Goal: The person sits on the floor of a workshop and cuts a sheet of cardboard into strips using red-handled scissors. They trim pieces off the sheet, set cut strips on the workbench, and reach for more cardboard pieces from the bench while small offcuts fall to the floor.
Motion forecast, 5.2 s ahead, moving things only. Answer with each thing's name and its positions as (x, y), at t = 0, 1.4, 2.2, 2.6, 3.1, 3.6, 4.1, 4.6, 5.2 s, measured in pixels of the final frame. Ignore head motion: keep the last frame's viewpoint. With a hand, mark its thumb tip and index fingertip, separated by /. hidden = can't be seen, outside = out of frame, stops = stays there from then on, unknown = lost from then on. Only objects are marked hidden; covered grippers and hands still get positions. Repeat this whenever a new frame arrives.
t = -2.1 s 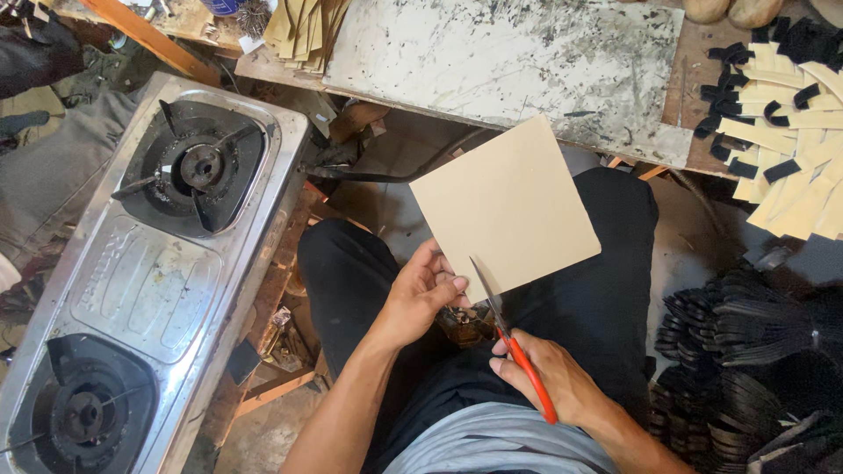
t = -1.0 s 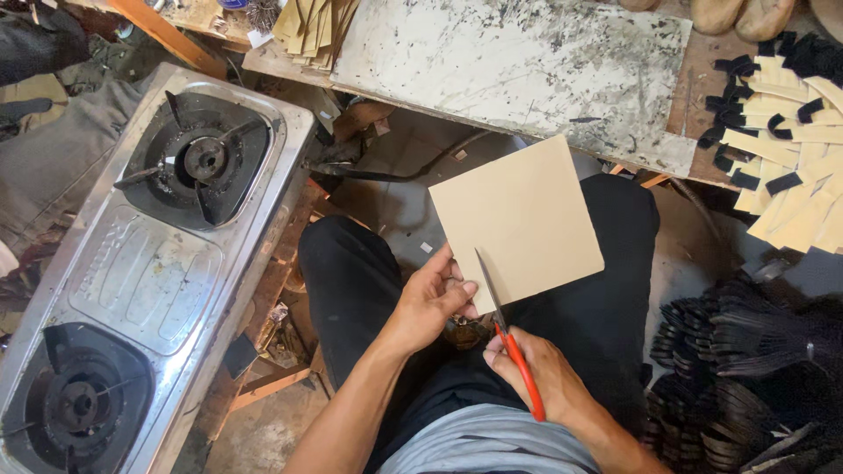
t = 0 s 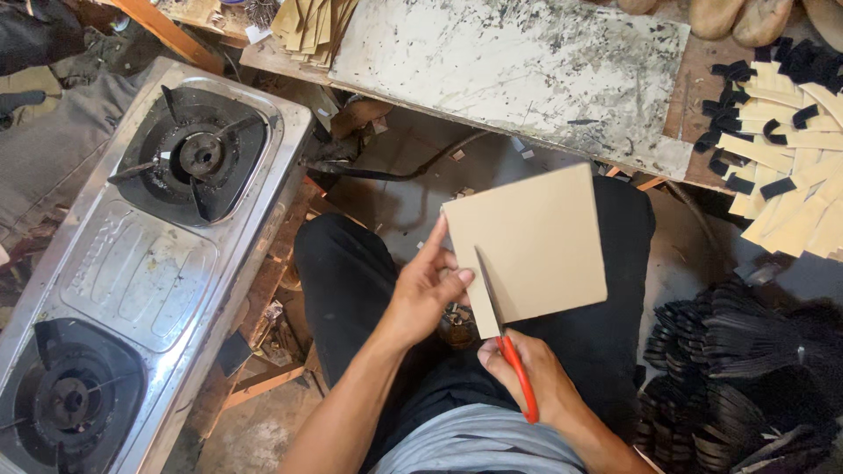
red-handled scissors: (502, 336) (517, 338) (542, 336) (543, 330) (606, 310) (587, 311) (578, 302) stops
beige cardboard sheet: (527, 246) (556, 273) (589, 293) (585, 290) (578, 288) (582, 290) (576, 288) (580, 288) (584, 285)
beige cardboard strip: hidden hidden hidden (527, 313) (452, 231) (361, 133) outside outside outside
left hand: (462, 269)/(436, 211) (485, 273)/(477, 225) (521, 298)/(517, 234) (520, 293)/(511, 234) (448, 242)/(451, 227) (355, 169)/(353, 155) outside (332, 90)/(305, 58) (295, 22)/(280, 18)
right hand: (486, 358)/(491, 358) (495, 357)/(504, 354) (517, 347)/(512, 324) (522, 346)/(525, 354) (583, 322)/(569, 329) (565, 323)/(559, 335) (555, 318)/(551, 323) (556, 319)/(554, 324) (554, 316)/(557, 315)

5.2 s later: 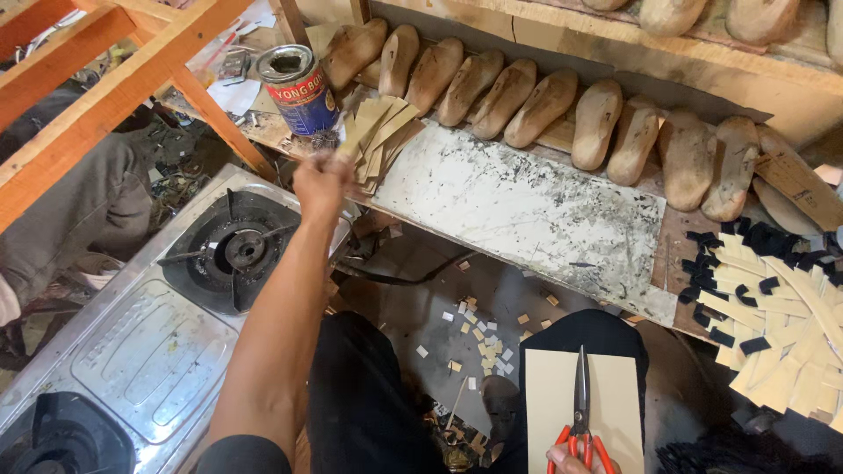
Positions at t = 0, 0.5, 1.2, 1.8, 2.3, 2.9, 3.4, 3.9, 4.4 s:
red-handled scissors: (581, 427) (577, 422) (575, 427) (573, 430) (527, 471) (504, 462) stops
beige cardboard sheet: (584, 413) (580, 408) (578, 411) (580, 413) (486, 290) (504, 326) (506, 330) stops
left hand: (349, 155)/(336, 149) (364, 158)/(339, 143) (344, 157)/(336, 140) (524, 446)/(533, 430) (454, 352)/(457, 327) (468, 391)/(470, 345) (468, 395)/(470, 349) (470, 397)/(472, 352) (471, 399)/(473, 356)
right hand: (553, 444)/(556, 444) (547, 438)/(550, 440) (545, 437)/(548, 440) (547, 453)/(548, 450) outside outside outside outside outside

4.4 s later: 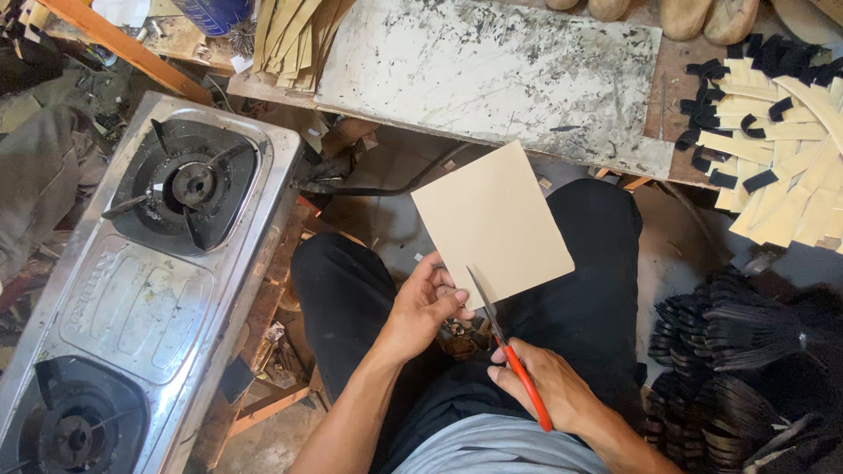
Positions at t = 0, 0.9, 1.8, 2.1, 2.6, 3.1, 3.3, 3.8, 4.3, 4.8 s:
red-handled scissors: (504, 345) (506, 352) (506, 343) (501, 342) (509, 338) (517, 342) (521, 344) (534, 332) (587, 307) (568, 306)
beige cardboard sheet: (494, 224) (493, 230) (506, 248) (502, 248) (530, 272) (535, 271) (543, 274) (568, 290) stops
beige cardboard strip: hidden hidden hidden hidden hidden hidden hidden (519, 322) (443, 231) outside
left hand: (463, 293)/(460, 251) (456, 281)/(439, 230) (469, 295)/(458, 245) (454, 267)/(437, 221) (475, 290)/(465, 243) (477, 277)/(455, 227) (486, 272)/(474, 225) (509, 286)/(498, 238) (453, 243)/(447, 231) (263, 42)/(254, 5)
right hand: (492, 371)/(502, 369) (497, 376)/(512, 385) (494, 364)/(509, 375) (494, 370)/(500, 375) (496, 364)/(497, 350) (502, 366)/(508, 359) (505, 363)/(515, 362) (521, 354)/(526, 360) (566, 323)/(558, 335) (552, 327)/(550, 335)

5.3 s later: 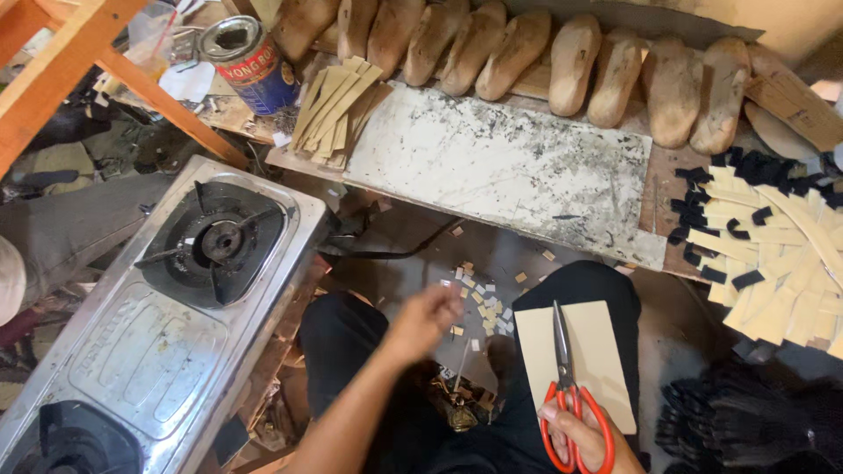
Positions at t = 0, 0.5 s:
red-handled scissors: (566, 384) (573, 417)
beige cardboard sheet: (574, 369) (527, 315)
left hand: (455, 310)/(458, 292) (500, 356)/(506, 338)
right hand: (549, 410)/(552, 423) (556, 446)/(542, 445)

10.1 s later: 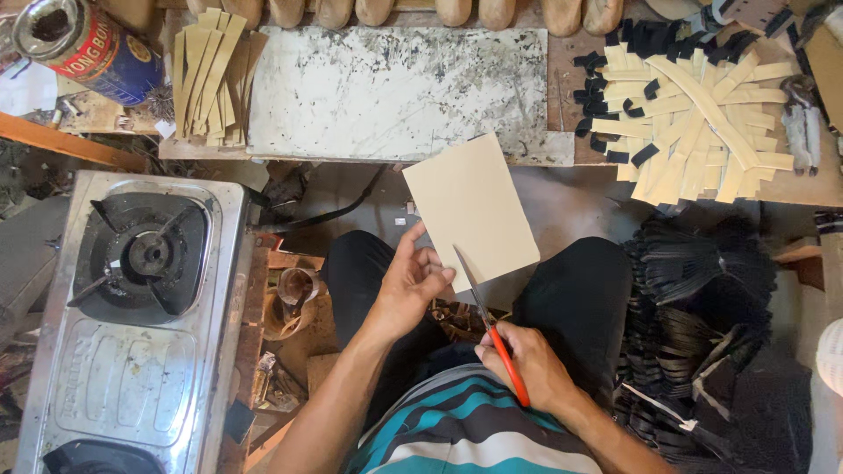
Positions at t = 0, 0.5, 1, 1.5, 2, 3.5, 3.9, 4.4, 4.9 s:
red-handled scissors: (489, 325) (486, 319) (492, 333) (503, 337) (506, 331) (547, 332) (574, 329) (579, 312) (580, 314)
beige cardboard sheet: (472, 211) (486, 229) (494, 240) (517, 259) (520, 257) (578, 306) (587, 307) (590, 298) (590, 299)
beige cardboard strip: hidden hidden hidden hidden hidden (536, 311) (489, 277) (236, 80) (202, 68)
left hand: (449, 271)/(424, 215) (456, 272)/(431, 216) (456, 268)/(432, 212) (474, 277)/(457, 219) (478, 258)/(468, 220) (536, 297)/(530, 247) (488, 269)/(485, 249) (237, 122)/(246, 107) (219, 98)/(192, 76)
right hand: (480, 353)/(487, 352) (473, 345)/(480, 337) (482, 359)/(490, 358) (485, 357)/(492, 353) (491, 347)/(502, 353) (526, 346)/(527, 342) (552, 340)/(555, 350) (559, 330)/(553, 335) (557, 328)/(550, 334)

